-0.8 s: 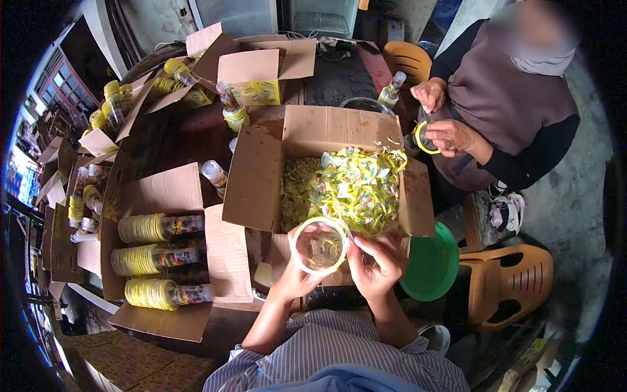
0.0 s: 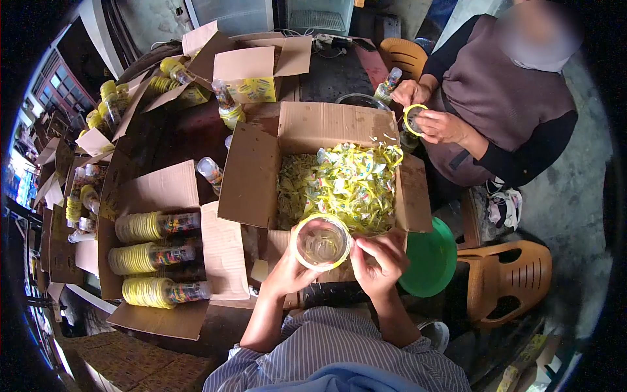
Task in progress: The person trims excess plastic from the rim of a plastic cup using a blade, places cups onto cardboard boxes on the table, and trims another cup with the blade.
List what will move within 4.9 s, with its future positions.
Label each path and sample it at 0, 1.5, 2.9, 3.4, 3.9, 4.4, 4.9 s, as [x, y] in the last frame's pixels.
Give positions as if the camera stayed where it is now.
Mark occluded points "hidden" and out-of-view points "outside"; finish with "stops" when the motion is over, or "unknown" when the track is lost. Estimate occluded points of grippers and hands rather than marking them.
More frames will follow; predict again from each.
small metal blade: [353, 238] [345, 236] [344, 240] [356, 238] [350, 221] [348, 232] [349, 239]

